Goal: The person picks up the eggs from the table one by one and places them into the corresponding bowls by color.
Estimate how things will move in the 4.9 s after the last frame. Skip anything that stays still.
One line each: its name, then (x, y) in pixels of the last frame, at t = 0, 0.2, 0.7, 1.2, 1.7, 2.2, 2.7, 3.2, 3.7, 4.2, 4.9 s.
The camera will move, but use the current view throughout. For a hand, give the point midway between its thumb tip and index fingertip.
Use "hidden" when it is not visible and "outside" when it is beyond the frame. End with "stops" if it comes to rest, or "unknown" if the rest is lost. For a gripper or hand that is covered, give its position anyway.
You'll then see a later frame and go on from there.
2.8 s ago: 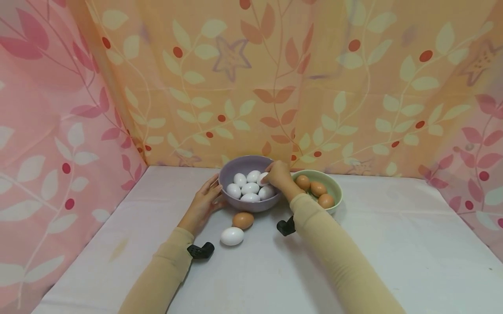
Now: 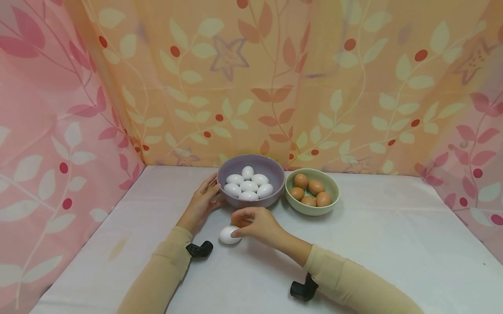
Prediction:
white egg: (230, 235) (230, 235) (230, 235) (230, 235) (228, 237) (229, 239) (227, 242) (231, 217) (237, 193) (240, 183) (238, 189)
right hand: (229, 228) (228, 228) (226, 233) (227, 235) (226, 239) (226, 233) (224, 242) (228, 219) (235, 193) (238, 184) (236, 187)

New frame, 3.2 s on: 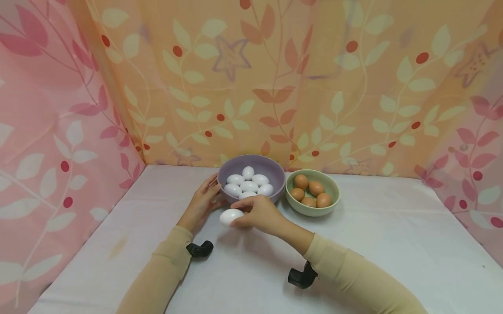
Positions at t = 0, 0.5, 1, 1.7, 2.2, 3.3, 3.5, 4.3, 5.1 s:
white egg: (232, 217) (238, 193) (241, 183) (239, 189) (239, 191) stops
right hand: (229, 218) (236, 193) (238, 184) (237, 187) (236, 191) (242, 183) (248, 188) (254, 219) (246, 221)

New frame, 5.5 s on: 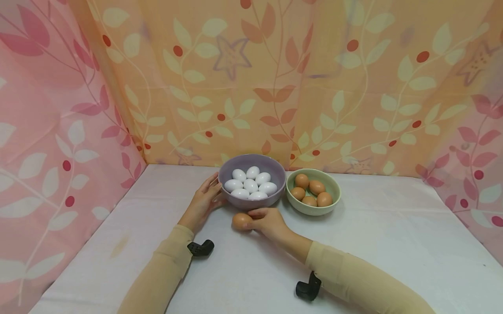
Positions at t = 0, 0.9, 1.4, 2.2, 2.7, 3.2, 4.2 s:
brown egg: (243, 222) (246, 227) (262, 222) (283, 209) (302, 194) (314, 187) (314, 188)
right hand: (244, 221) (247, 225) (263, 220) (285, 207) (305, 193) (314, 186) (313, 187)

